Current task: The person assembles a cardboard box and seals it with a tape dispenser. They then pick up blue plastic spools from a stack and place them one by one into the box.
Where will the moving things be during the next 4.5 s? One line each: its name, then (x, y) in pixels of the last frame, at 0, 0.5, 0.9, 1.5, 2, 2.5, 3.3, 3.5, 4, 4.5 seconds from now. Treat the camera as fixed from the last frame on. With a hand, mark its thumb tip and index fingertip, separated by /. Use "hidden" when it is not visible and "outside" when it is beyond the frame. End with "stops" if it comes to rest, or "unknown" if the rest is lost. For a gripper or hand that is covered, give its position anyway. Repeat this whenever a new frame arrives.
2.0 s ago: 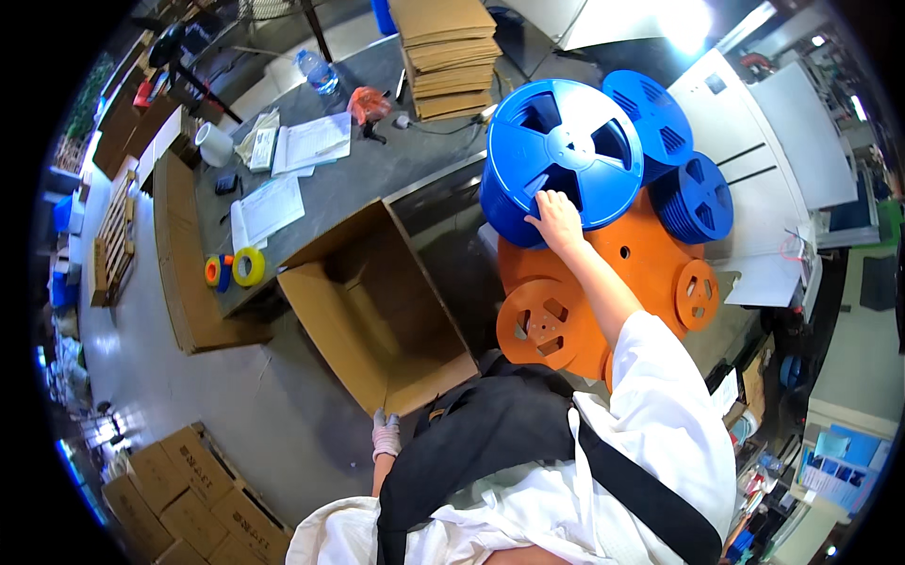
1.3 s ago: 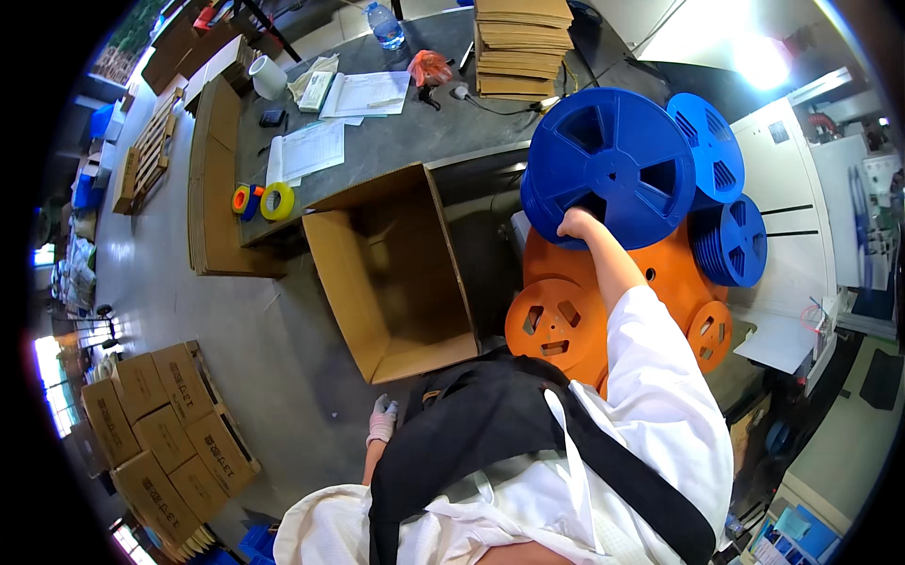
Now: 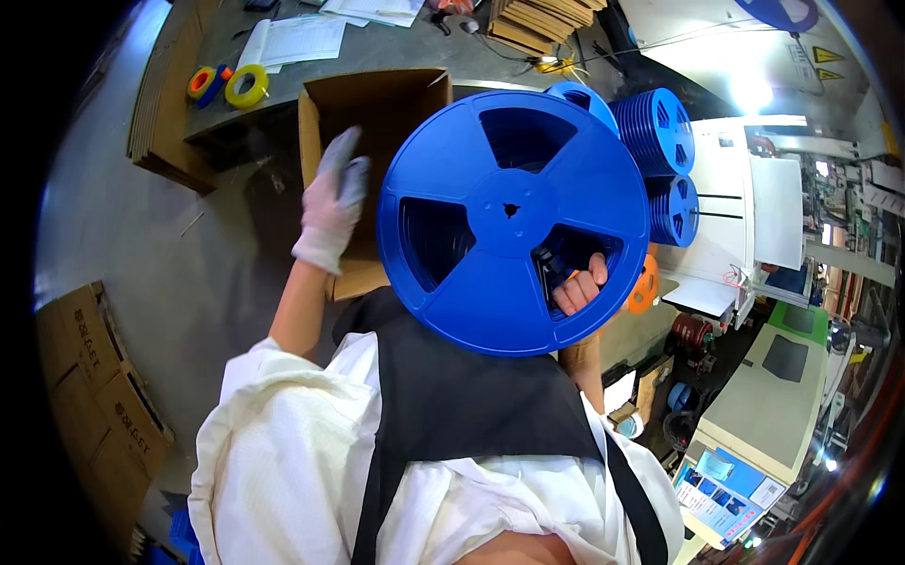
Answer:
stack of blue plastic spools: (512, 219) (524, 228) (540, 227) (547, 251) (544, 253) (546, 236) (545, 245) (540, 246) (543, 234) (550, 228)
small bunch of blue plastic spools: hidden hidden hidden (390, 167) (381, 180) (348, 168) (376, 185) (351, 195) (306, 186) (436, 188)
left hand: (368, 167)/(359, 139) (402, 202)/(392, 184) (431, 279)/(453, 253) (326, 249)/(337, 236) (296, 256)/(304, 242) (385, 275)/(381, 256) (289, 239)/(300, 227) (266, 262)/(274, 251) (362, 271)/(346, 251) (422, 276)/(435, 249)
right hand: (632, 300)/(605, 277) (629, 306)/(597, 279) (639, 275)/(606, 248) (631, 273)/(608, 249) (636, 297)/(616, 269) (659, 298)/(641, 278) (617, 278)/(592, 256) (626, 304)/(606, 279) (646, 304)/(631, 290) (661, 262)/(638, 247)

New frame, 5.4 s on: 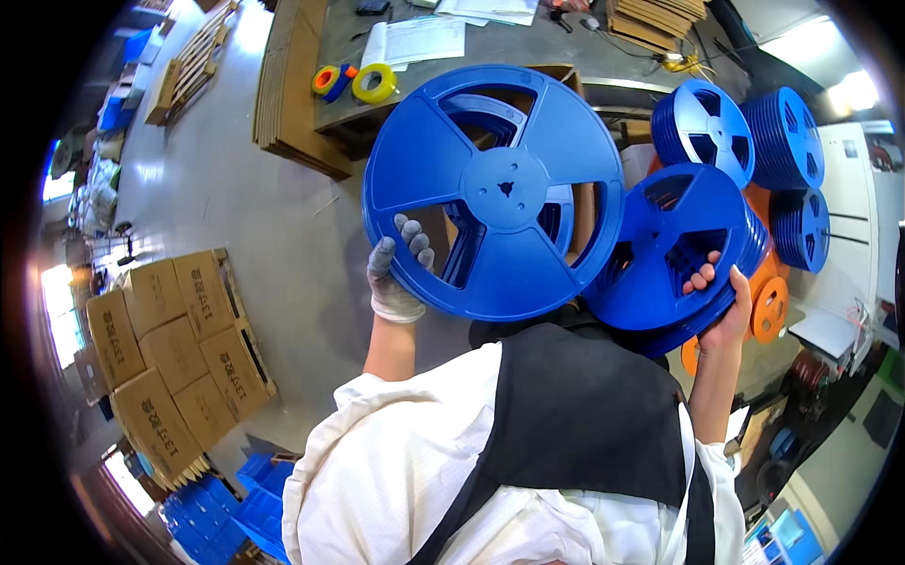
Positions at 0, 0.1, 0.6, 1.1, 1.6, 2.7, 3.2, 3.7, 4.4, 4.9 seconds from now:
stack of blue plastic spools: (672, 254) (675, 256) (701, 252) (686, 254) (698, 278) (677, 267) (672, 271) (678, 268) (704, 230) (687, 225)
small bunch of blue plastic spools: (493, 191) (488, 192) (472, 194) (542, 175) (615, 229) (515, 191) (521, 192) (558, 198) (556, 190) (556, 190)
left hand: (390, 240)/(401, 219) (387, 245)/(396, 223) (407, 257)/(415, 227) (529, 278)/(530, 254) (567, 304)/(588, 277) (456, 211)/(470, 201) (526, 200)/(517, 192) (535, 187)/(531, 187) (570, 238)/(610, 208) (581, 263)/(604, 256)
right hand: (736, 267)/(714, 253) (739, 274)/(718, 259) (785, 321)/(771, 303) (793, 311)/(775, 295) (777, 265)/(751, 248) (729, 280)/(710, 265) (699, 298)/(687, 287) (716, 299)/(696, 291) (795, 312)/(774, 305) (797, 302)/(767, 295)

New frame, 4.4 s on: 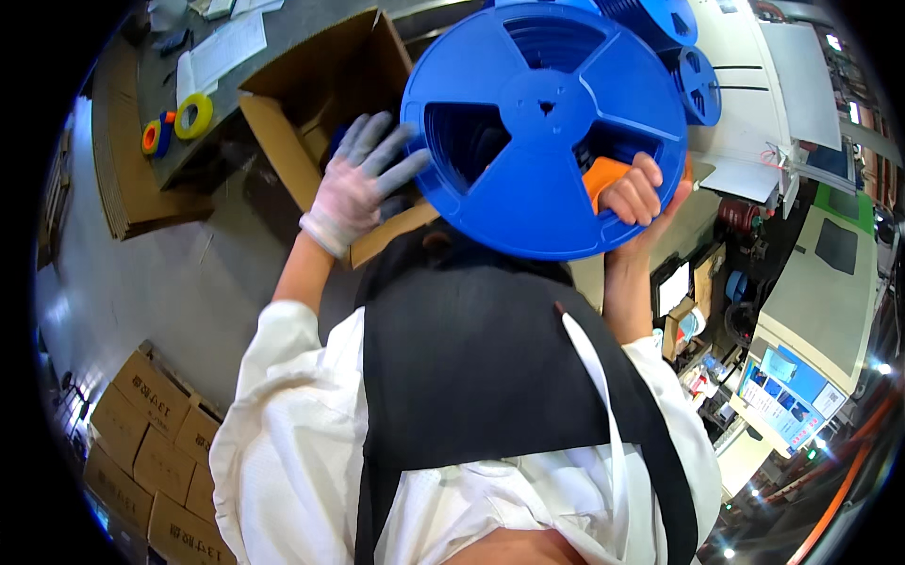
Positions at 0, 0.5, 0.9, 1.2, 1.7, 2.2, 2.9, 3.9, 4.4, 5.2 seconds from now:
stack of blue plastic spools: (544, 127) (518, 131) (547, 162) (573, 172) (545, 163) (513, 133) (563, 158) (549, 145) (585, 184) (556, 195)
small bunch of blue plastic spools: hidden hidden (464, 133) (262, 144) (213, 185) (296, 158) (339, 200) (288, 179) (455, 173) (194, 278)
left hand: (398, 194)/(423, 147) (415, 217)/(434, 200) (392, 211)/(400, 200) (320, 239)/(319, 217) (322, 234)/(308, 214) (388, 224)/(372, 204) (340, 201)/(349, 189) (376, 235)/(358, 207) (437, 247)/(452, 225) (249, 255)/(260, 237)
right hand: (692, 186)/(660, 185) (689, 176)/(646, 178) (656, 134)/(600, 122) (613, 149)/(581, 149) (642, 169)/(614, 174) (693, 181)/(655, 181) (612, 122)/(567, 122) (701, 222)/(668, 215) (699, 165)/(651, 158) (599, 178)/(580, 182)

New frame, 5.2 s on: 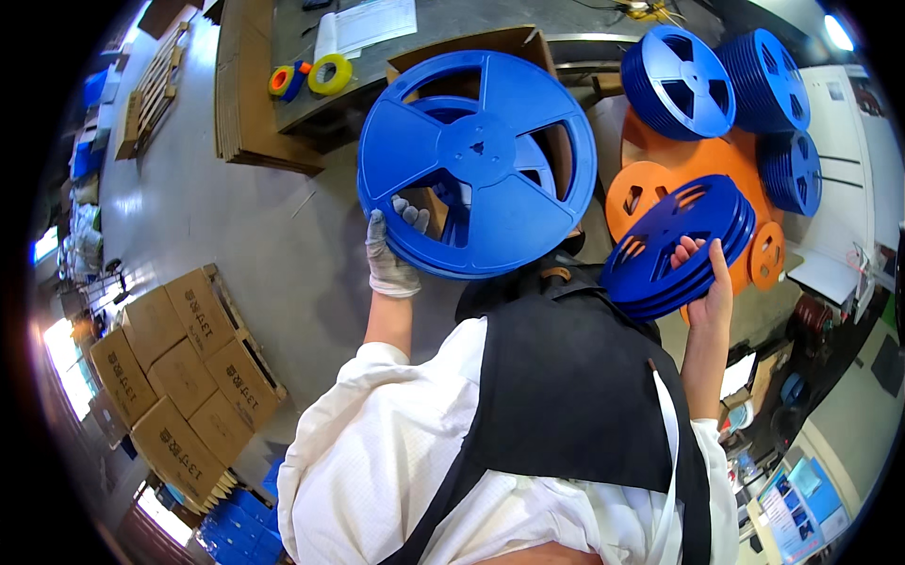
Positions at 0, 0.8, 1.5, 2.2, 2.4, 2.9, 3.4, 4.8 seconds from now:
stack of blue plastic spools: (676, 247) (678, 243) (695, 216) (658, 163) (691, 193) (684, 243) (666, 180) (705, 217)
small bunch of blue plastic spools: (475, 162) (500, 165) (476, 153) stops
small bunch of blue plastic spools: hidden hidden hidden hidden (576, 102) (547, 120) (511, 97) (520, 155)
left hand: (379, 210)/(394, 198) (506, 163)/(502, 162) (472, 185)/(449, 171) (540, 207)/(573, 196) (520, 192)/(532, 175) (470, 193)/(479, 182) (525, 211)/(534, 187) (424, 188)/(433, 179)
right hand: (716, 241)/(699, 240) (704, 267)/(687, 256) (753, 273)/(722, 253) (787, 243)/(757, 210) (776, 224)/(733, 191) (732, 234)/(708, 239) (768, 253)/(745, 230) (736, 222)/(716, 218)

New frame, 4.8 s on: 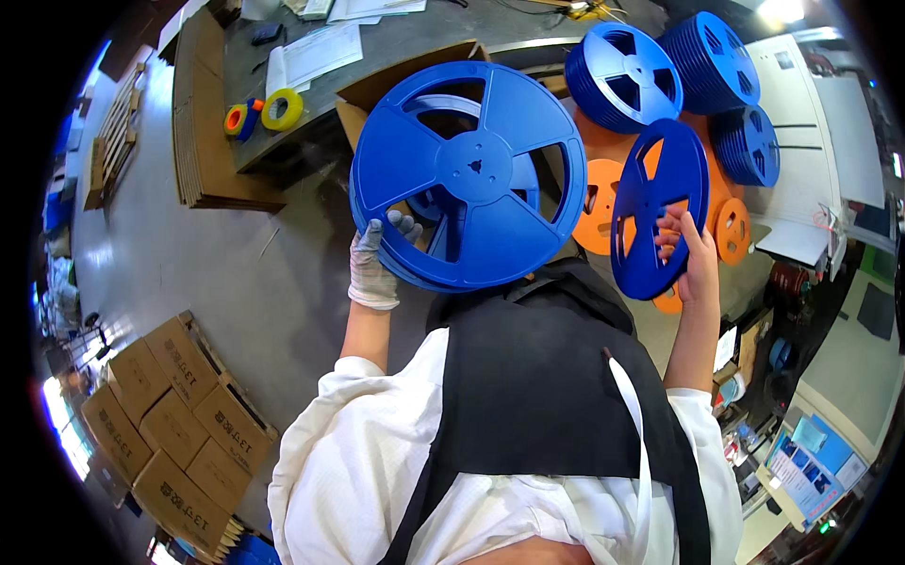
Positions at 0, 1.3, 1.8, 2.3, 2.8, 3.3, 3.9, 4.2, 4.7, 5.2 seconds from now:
stack of blue plastic spools: (659, 209) (624, 168) (619, 177) (534, 196) hidden hidden hidden hidden hidden hidden
small bunch of blue plastic spools: (429, 174) (429, 174) (429, 174) (429, 174) (429, 174) (429, 174) (429, 174) (443, 167) (452, 189) hidden
small bunch of blue plastic spools: (468, 175) (426, 179) (468, 179) (508, 177) (459, 177) (458, 151) (486, 197) (489, 187) (511, 200) (485, 133)
left hand: (378, 220)/(387, 210) (375, 210)/(380, 198) (476, 203)/(471, 186) (483, 184)/(482, 168) (314, 219)/(337, 194) (479, 203)/(457, 171) (440, 190)/(442, 183) (413, 164)/(399, 167) (416, 173)/(410, 177) (477, 182)/(467, 190)
right hand: (691, 209)/(671, 208) (721, 233)/(707, 214) (680, 188)/(636, 173) (602, 199)/(566, 184) (668, 220)/(649, 211) (547, 206)/(527, 200) (523, 226)/(524, 217) (529, 222)/(531, 224) (551, 200)/(554, 228) (548, 135)/(532, 154)

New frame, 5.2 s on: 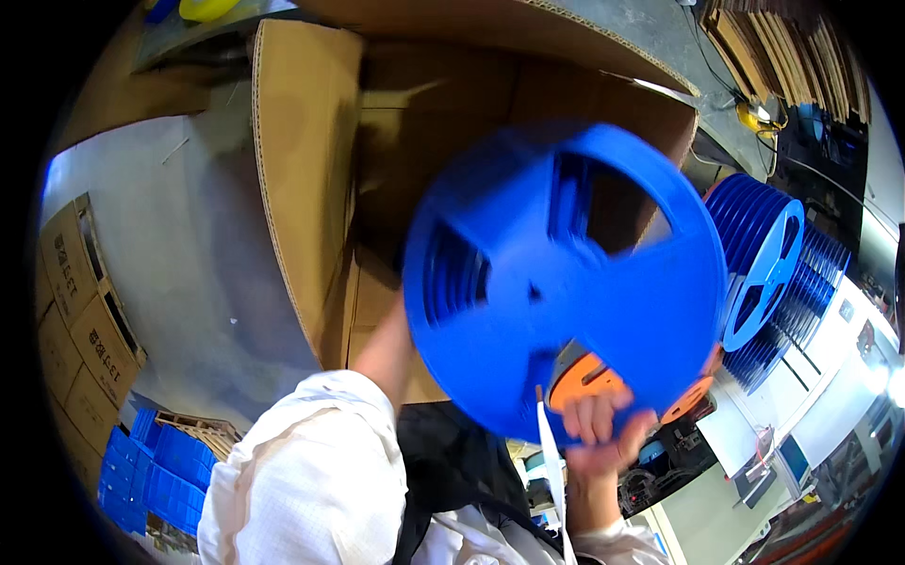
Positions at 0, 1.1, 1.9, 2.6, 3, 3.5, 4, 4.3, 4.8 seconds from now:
small bunch of blue plastic spools: (563, 287) (433, 213) stops
stack of blue plastic spools: (752, 261) (752, 261) (728, 249) (663, 505) (610, 561) (648, 526) (647, 523) (653, 537) (646, 528)
left hand: (469, 238)/(447, 231) (415, 340)/(409, 315) (441, 428)/(433, 408) outside outside outside outside outside outside
right hand: (656, 416)/(607, 409) (682, 353)/(715, 343) (670, 287)/(683, 260) outside outside outside outside outside outside

